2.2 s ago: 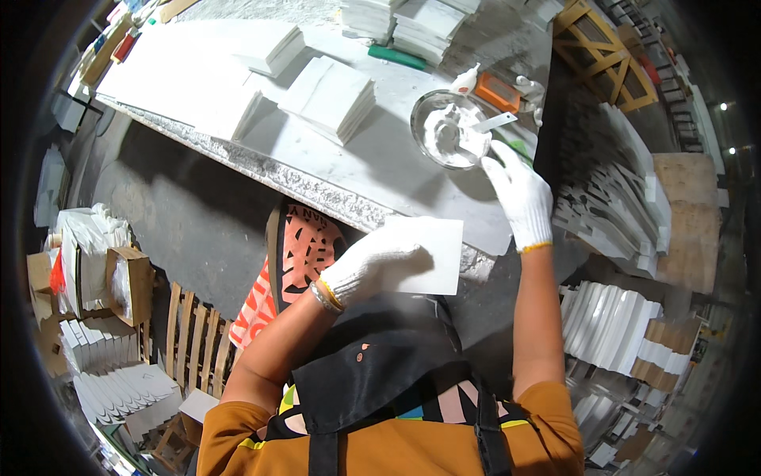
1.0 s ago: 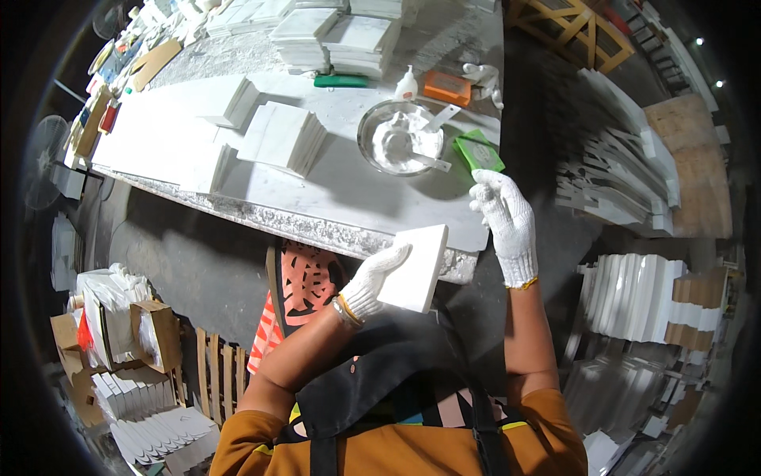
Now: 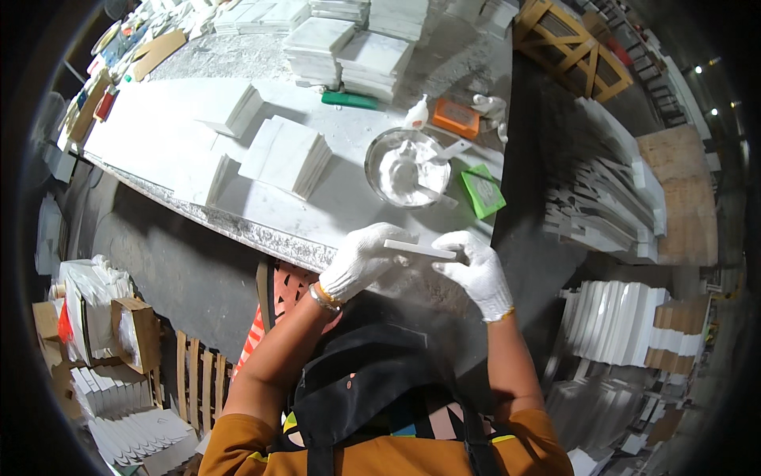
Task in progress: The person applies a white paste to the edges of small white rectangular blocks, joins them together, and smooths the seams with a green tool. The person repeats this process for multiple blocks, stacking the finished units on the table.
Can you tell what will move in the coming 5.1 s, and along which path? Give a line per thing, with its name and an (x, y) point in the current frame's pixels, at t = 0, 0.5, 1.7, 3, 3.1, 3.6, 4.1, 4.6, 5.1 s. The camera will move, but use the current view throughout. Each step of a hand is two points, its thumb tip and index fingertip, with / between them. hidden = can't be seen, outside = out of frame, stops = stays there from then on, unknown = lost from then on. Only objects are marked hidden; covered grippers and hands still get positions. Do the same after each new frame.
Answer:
white square marble tile: (420, 250) (413, 244) (413, 239) (415, 239) (421, 240) (409, 243) (393, 248) (392, 242) (366, 269)
flat metal spatula: (435, 195) (428, 180) (434, 240) (431, 236) (449, 232) (413, 236) (388, 229) (456, 181) (434, 194)
left hand: (397, 256)/(408, 237) (398, 256)/(405, 233) (403, 254)/(408, 236) (403, 253)/(410, 235) (404, 253)/(410, 235) (401, 250)/(410, 234) (399, 247)/(408, 231) (382, 251)/(384, 232) (345, 256)/(354, 249)
right hand: (443, 264)/(443, 244) (444, 188)/(444, 178) (462, 246)/(448, 228) (447, 255)/(447, 232) (458, 254)/(459, 231) (421, 254)/(423, 230) (400, 254)/(402, 228) (472, 197)/(468, 179) (423, 249)/(427, 204)

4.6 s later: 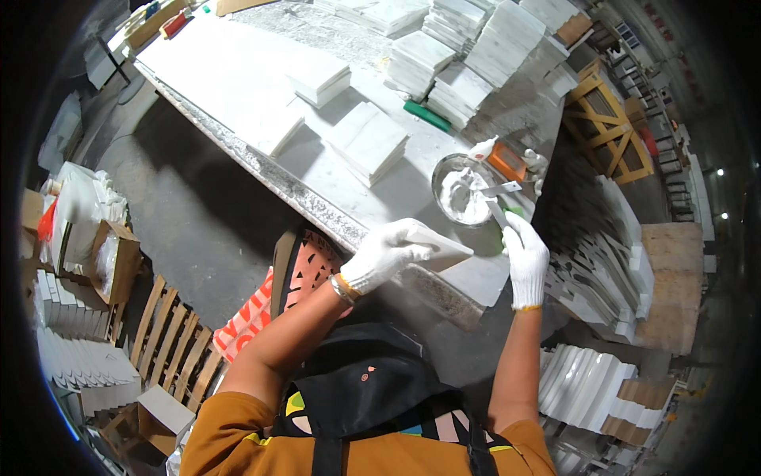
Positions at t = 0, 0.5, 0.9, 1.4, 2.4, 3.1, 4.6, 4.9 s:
white square marble tile: (438, 249) (409, 266) (427, 308) (401, 302) (344, 287) (367, 308) (369, 321) (370, 319)
green sanding block: (514, 212) (514, 212) (514, 212) (514, 212) (514, 212) (514, 212) (517, 255) (419, 308)
left hand: (428, 254)/(433, 239) (396, 248)/(402, 245) (416, 281)/(430, 289) (380, 268)/(394, 269) (348, 299)/(363, 286) (357, 311)/(384, 294) (367, 318)/(378, 303) (370, 316)/(382, 299)
right hand: (507, 232)/(508, 217) (468, 260)/(479, 226) (410, 278)/(414, 230) (300, 290)/(291, 246) (380, 232)/(367, 221) (433, 290)/(429, 266) (515, 256)/(532, 234) (420, 332)/(437, 285)

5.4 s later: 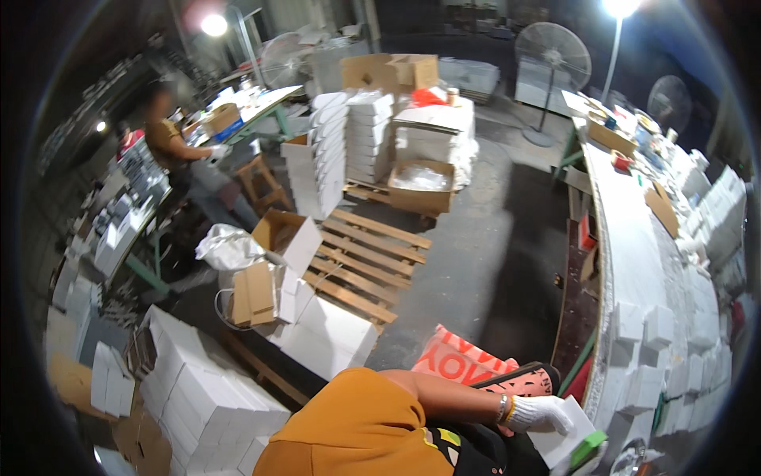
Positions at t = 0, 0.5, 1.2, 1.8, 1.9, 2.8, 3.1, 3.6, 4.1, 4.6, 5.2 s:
white square marble tile: (562, 433) (570, 431) (558, 420) (548, 440) (549, 430) (548, 451) (550, 451) (549, 456) (552, 456) (552, 455) (557, 436)
green sanding block: (587, 450) (615, 424) (574, 444) (591, 448) (570, 456) (585, 472) (587, 470) (587, 470) outside (584, 475) (589, 468)
left hand: (557, 431)/(572, 426) (571, 425)/(579, 420) (564, 423)/(572, 425) (558, 437)/(565, 435) (557, 427)/(561, 428) (555, 448)/(558, 448) (558, 451)/(561, 450) (556, 459)/(559, 455) (561, 456)/(564, 454) (559, 455)/(561, 453) (562, 437)/(567, 433)
right hand: (576, 452)/(601, 446) (585, 423)/(610, 410) (552, 450)/(583, 440) (558, 461)/(591, 449) (540, 466)/(575, 454) outside/(581, 468) outside/(586, 465) (571, 475)/(589, 469) outside/(576, 474) outside/(584, 474) (550, 468)/(583, 467)

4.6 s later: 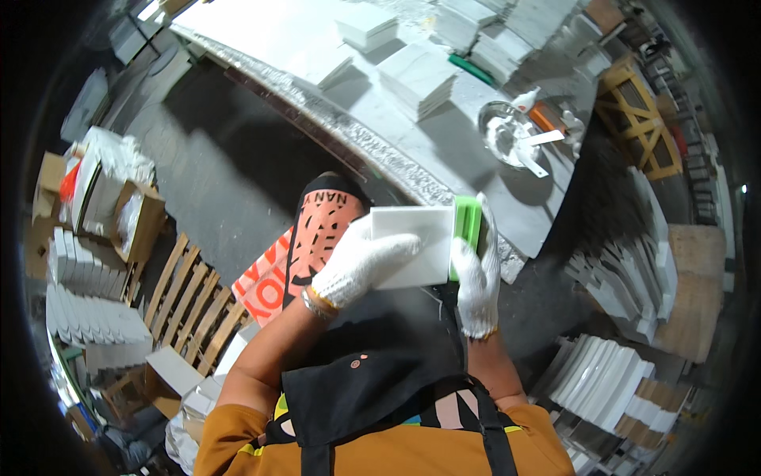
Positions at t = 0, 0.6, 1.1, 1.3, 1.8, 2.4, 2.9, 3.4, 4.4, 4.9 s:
white square marble tile: (411, 246) (386, 231) (406, 249) (388, 230) (418, 255) (400, 241) (422, 263) (414, 252) (421, 253) (421, 254)
green sanding block: (466, 232) (438, 236) (466, 209) (445, 236) (473, 218) (447, 237) (477, 214) (474, 240) (471, 242) (475, 226)
left hand: (414, 242)/(419, 227) (389, 228)/(394, 211) (402, 242)/(403, 224) (385, 223)/(391, 209) (419, 251)/(427, 234) (401, 236)/(410, 222) (421, 258)/(428, 238) (412, 246)/(415, 228) (418, 249)/(424, 240) (420, 246)/(426, 231)
right hand: (457, 242)/(476, 203) (430, 255)/(459, 211) (452, 224)/(479, 186) (429, 257)/(465, 205) (467, 232)/(485, 191) (437, 260)/(466, 208) (477, 216)/(487, 185) (488, 240)/(475, 214) (463, 255)/(476, 222) (465, 241)/(485, 205)

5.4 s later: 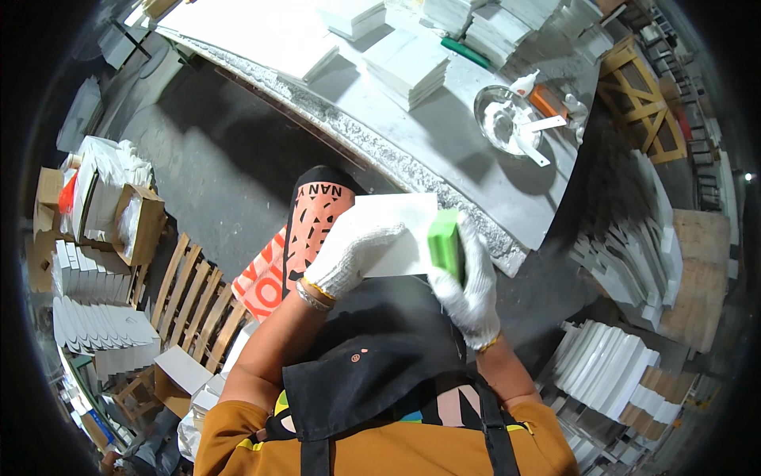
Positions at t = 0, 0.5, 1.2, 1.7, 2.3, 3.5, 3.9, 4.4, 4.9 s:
white square marble tile: (396, 234) (414, 245) (430, 251) (428, 264) (428, 276) (407, 229) (414, 229) (417, 228) (427, 236)
green sanding block: (446, 244) (469, 219) (519, 193) stops
left hand: (395, 224)/(406, 217) (418, 239)/(429, 224) (426, 247)/(437, 231) (420, 261)/(433, 250) (419, 265)/(433, 250) (400, 224)/(410, 211) (393, 215)/(407, 206) (383, 203)/(414, 198) (387, 227)/(419, 228)
right hand: (434, 267)/(465, 215) (457, 236)/(484, 195) (438, 273)/(471, 198) (492, 222)/(468, 199) (484, 199)/(462, 186) (440, 294)/(442, 244) (436, 281)/(483, 214) (500, 231)/(528, 200) (470, 238)/(464, 223)

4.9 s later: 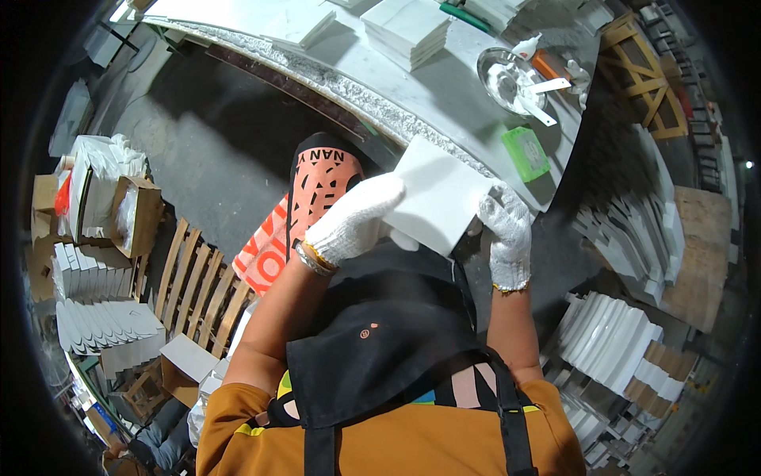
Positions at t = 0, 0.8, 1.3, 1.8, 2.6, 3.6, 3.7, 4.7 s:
left hand: (395, 185)/(426, 187) (409, 190)/(425, 190) (414, 197)/(428, 187) (413, 185)/(430, 177) (420, 208)/(433, 196) (431, 197)/(442, 187) (432, 197)/(443, 186) (428, 183)/(436, 175)
right hand: (479, 198)/(472, 183) (451, 243)/(457, 206) (483, 212)/(471, 203) (435, 254)/(439, 229) (472, 220)/(464, 210) (509, 210)/(504, 187) (505, 212)/(500, 190) (517, 192)/(543, 164)

